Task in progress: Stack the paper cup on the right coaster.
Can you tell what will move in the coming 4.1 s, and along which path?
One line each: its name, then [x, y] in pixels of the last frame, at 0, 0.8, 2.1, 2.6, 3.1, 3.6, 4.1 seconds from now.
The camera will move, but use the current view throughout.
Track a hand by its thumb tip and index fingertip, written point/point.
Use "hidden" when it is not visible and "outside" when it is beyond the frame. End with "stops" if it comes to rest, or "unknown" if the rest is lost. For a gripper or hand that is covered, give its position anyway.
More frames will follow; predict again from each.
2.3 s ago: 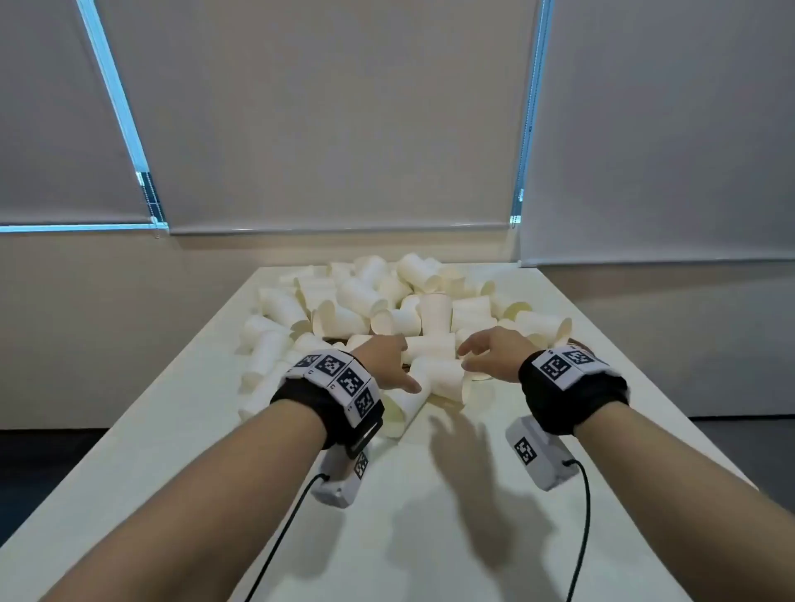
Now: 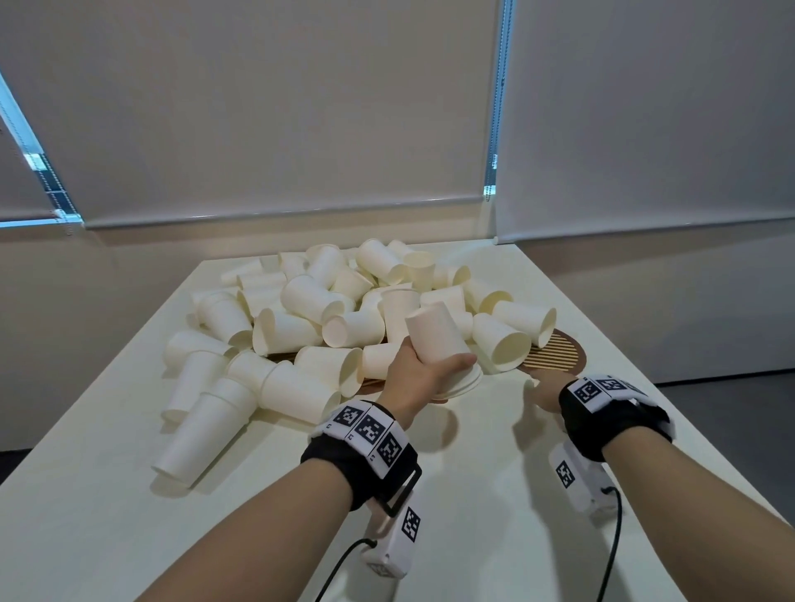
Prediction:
stack of white paper cups: [440, 341] [445, 334] [444, 299] [445, 285] [450, 295] [458, 304] [502, 391]
round slatted wooden coaster: [554, 355] [554, 355] [554, 355] [554, 355] [554, 355] [528, 377] [518, 461]
white paper cup: [499, 341] [493, 335] [463, 370] stops
white paper cup: [524, 323] [524, 323] [513, 325] [509, 330] hidden hidden hidden
left hand: [475, 355]/[440, 337] [478, 350]/[441, 330] [482, 306]/[451, 300] [488, 290]/[446, 285] [486, 305]/[463, 303] [502, 320]/[457, 307] [527, 410]/[488, 380]
right hand: [517, 377]/[527, 374] [495, 332]/[503, 355] [525, 328]/[525, 316] [536, 308]/[540, 309] [505, 308]/[493, 321] [552, 397]/[520, 396] [543, 451]/[527, 415]

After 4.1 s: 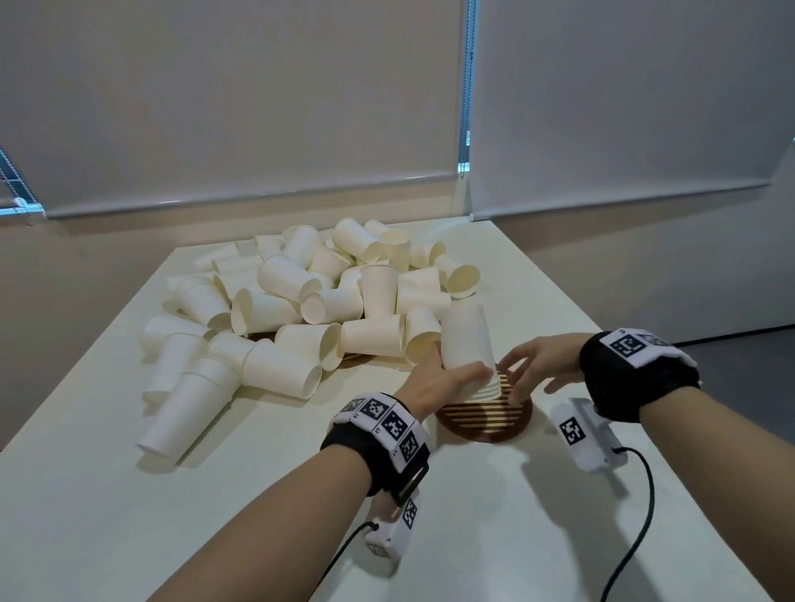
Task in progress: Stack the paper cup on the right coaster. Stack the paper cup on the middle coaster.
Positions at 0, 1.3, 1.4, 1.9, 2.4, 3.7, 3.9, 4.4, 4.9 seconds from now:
stack of white paper cups: [468, 348] [433, 390] stops
round slatted wooden coaster: [484, 410] [456, 411] stops
white paper cup: [422, 333] [422, 333] [422, 333] [370, 319] [355, 356] hidden hidden hidden hidden
white paper cup: hidden [417, 321] [421, 319] [403, 279] [375, 312] hidden hidden hidden hidden
white paper cup: [308, 345] [308, 345] [308, 345] [308, 345] [308, 345] [308, 345] [308, 347] [309, 353] [354, 344]
white paper cup: [281, 370] [281, 370] [281, 370] [281, 370] [281, 370] [281, 370] [287, 373] [302, 382] [318, 391]
left hand: [497, 369]/[462, 346] [382, 347]/[385, 330] [384, 346]/[380, 335] [400, 324]/[374, 310] [389, 361]/[346, 315] [447, 344]/[447, 323] [339, 332]/[342, 330] [278, 371]/[262, 361] [265, 362]/[268, 353]
right hand: [513, 406]/[500, 377] [411, 339]/[412, 328] [410, 337]/[417, 325] [431, 278]/[417, 268] [406, 294]/[388, 301] [485, 312]/[481, 308] [422, 293]/[414, 287] [284, 364]/[289, 357] [364, 328]/[347, 322]

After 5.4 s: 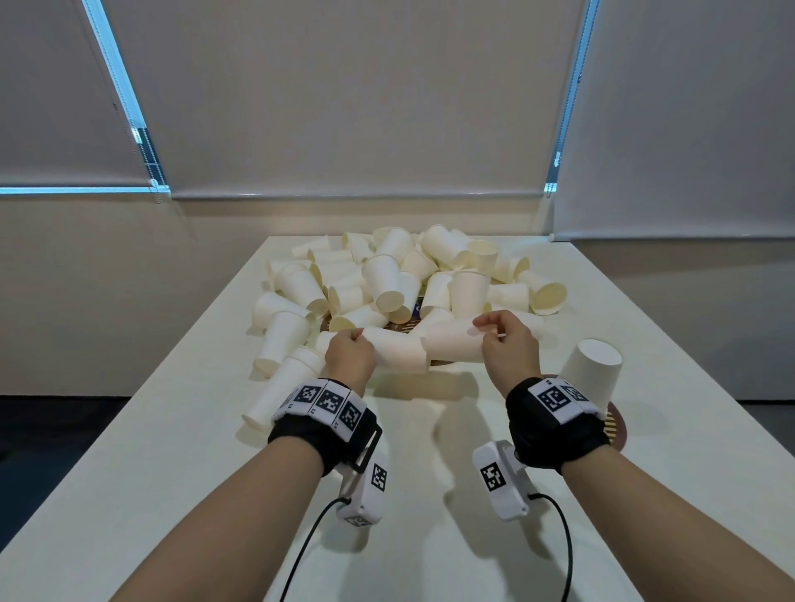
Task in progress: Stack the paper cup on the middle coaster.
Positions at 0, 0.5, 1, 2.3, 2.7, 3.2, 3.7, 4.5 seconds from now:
white paper cup: [453, 340] [461, 375] [443, 415] [463, 341] [453, 374] [430, 366] [440, 379] [556, 314]
white paper cup: [395, 350] [392, 394] [398, 402] hidden hidden hidden hidden hidden
nested white paper cups: [282, 389] [282, 389] [282, 389] [344, 414] [350, 390] hidden hidden hidden
white paper cup: [328, 344] [328, 344] [328, 344] [328, 344] [328, 344] [328, 344] [339, 398] hidden
left hand: [358, 342]/[362, 329] [398, 334]/[384, 352] [399, 351]/[386, 362] [371, 404]/[356, 358] [369, 361]/[333, 358] [387, 336]/[411, 367] [339, 371]/[294, 370] [511, 313]/[532, 321]
right hand: [497, 338]/[478, 321] [494, 351]/[489, 335] [432, 379]/[467, 372] [466, 367]/[471, 320] [455, 401]/[455, 354] [430, 391]/[446, 337] [452, 397]/[463, 357] [521, 311]/[592, 260]

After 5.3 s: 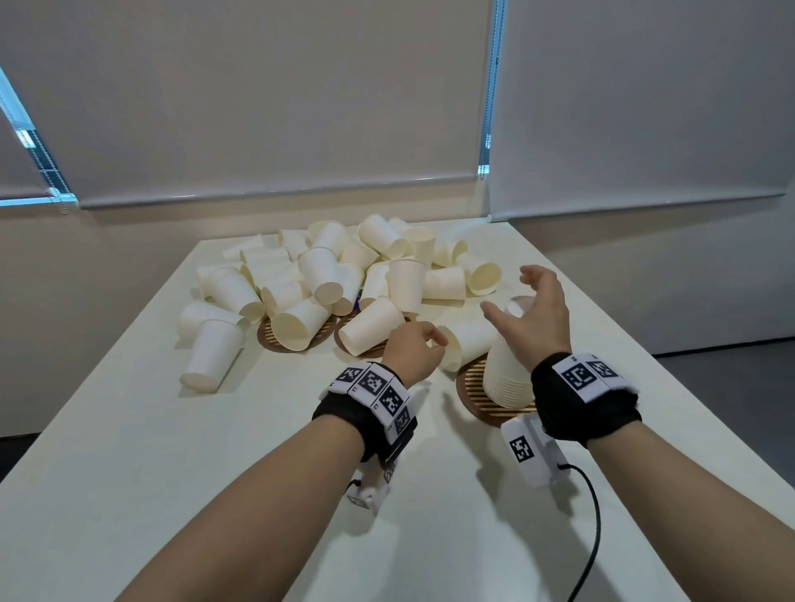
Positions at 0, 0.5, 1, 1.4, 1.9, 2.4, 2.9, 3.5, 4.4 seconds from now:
white paper cup: [468, 341] [451, 340] [414, 334] [417, 349] [400, 317] [398, 325] [394, 328] [381, 325] [384, 309]
white paper cup: [370, 326] [370, 326] [381, 313] [382, 325] [373, 299] hidden hidden hidden hidden
white paper cup: [301, 324] [301, 324] [301, 324] [301, 324] [301, 324] [301, 324] [310, 320] [270, 349] [332, 332]
left hand: [438, 347]/[444, 344] [425, 313]/[428, 307] [371, 318]/[371, 295] [382, 336]/[384, 312] [360, 269]/[361, 306] [344, 297]/[342, 313] [303, 317]/[305, 322] [346, 298]/[366, 313] [363, 357]/[344, 307]
right hand: [488, 305]/[520, 269] [449, 312]/[450, 283] [414, 366]/[437, 336] [423, 377]/[442, 348] [400, 346]/[424, 309] [389, 316]/[427, 298] [391, 312]/[425, 307] [357, 317]/[412, 298] [365, 306]/[395, 292]

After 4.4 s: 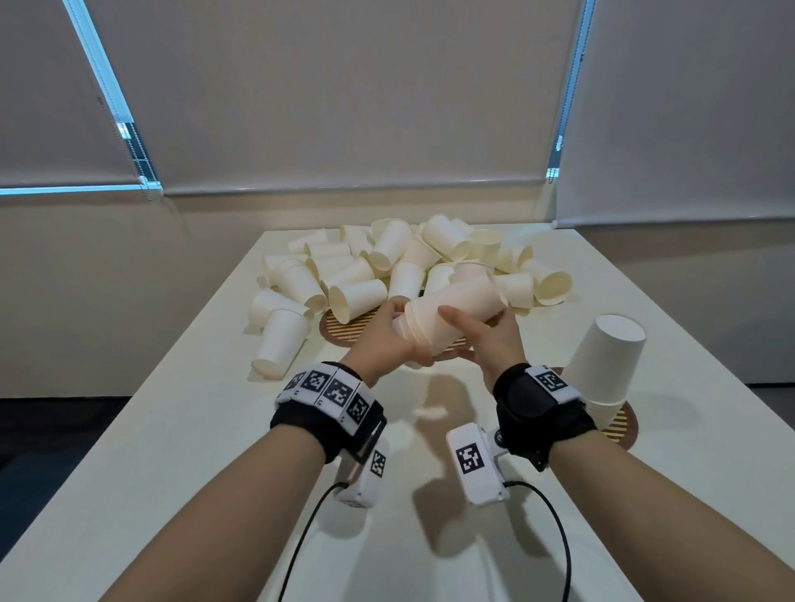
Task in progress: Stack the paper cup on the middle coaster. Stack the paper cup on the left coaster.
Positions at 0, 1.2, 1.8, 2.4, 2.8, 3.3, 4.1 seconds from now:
round slatted wooden coaster: [445, 348] [433, 391] [427, 401] stops
white paper cup: [455, 313] [462, 367] [439, 361] [423, 377] stops
white paper cup: [280, 344] [280, 344] [280, 344] [280, 344] [304, 340] [335, 335] [353, 341]
white paper cup: hidden [507, 325] [507, 325] [523, 312] [498, 317] [481, 311] [457, 334]
left hand: [433, 361]/[415, 308] [412, 399]/[418, 401] [454, 334]/[439, 319] [465, 350]/[447, 336] [313, 325]/[300, 302] [332, 321]/[309, 311] [357, 318]/[333, 308]
right hand: [440, 310]/[467, 296] [434, 374]/[471, 340] [451, 375]/[451, 339] [497, 339]/[522, 303] [493, 346]/[521, 315] [486, 333]/[489, 328] [471, 362]/[484, 328]

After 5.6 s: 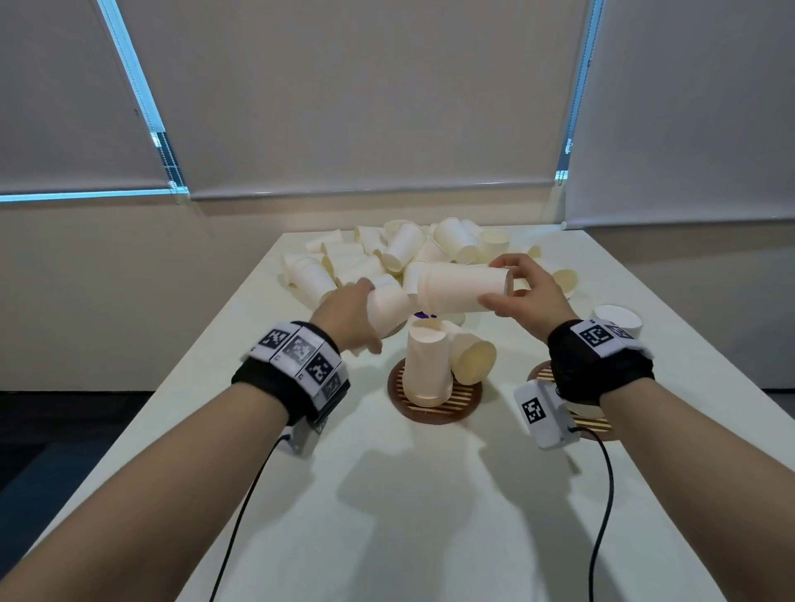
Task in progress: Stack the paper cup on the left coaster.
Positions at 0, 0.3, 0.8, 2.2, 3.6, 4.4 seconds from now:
white paper cup: [462, 288] [483, 267] [482, 260] [427, 341] [427, 341] hidden
white paper cup: [386, 308] [417, 286] [425, 284] hidden hidden hidden
white paper cup: [470, 355] [470, 355] [470, 355] [463, 295] hidden hidden
white paper cup: hidden hidden hidden [418, 282] [406, 279] [435, 337]
left hand: [378, 353]/[371, 298] [408, 323]/[403, 250] [428, 328]/[413, 244] [419, 295]/[402, 294] [397, 263]/[386, 259] [461, 345]/[457, 303]
right hand: [478, 298]/[486, 268] [498, 270]/[504, 242] [496, 249]/[499, 237] [495, 290]/[476, 283] [467, 259]/[473, 270] [483, 311]/[485, 317]

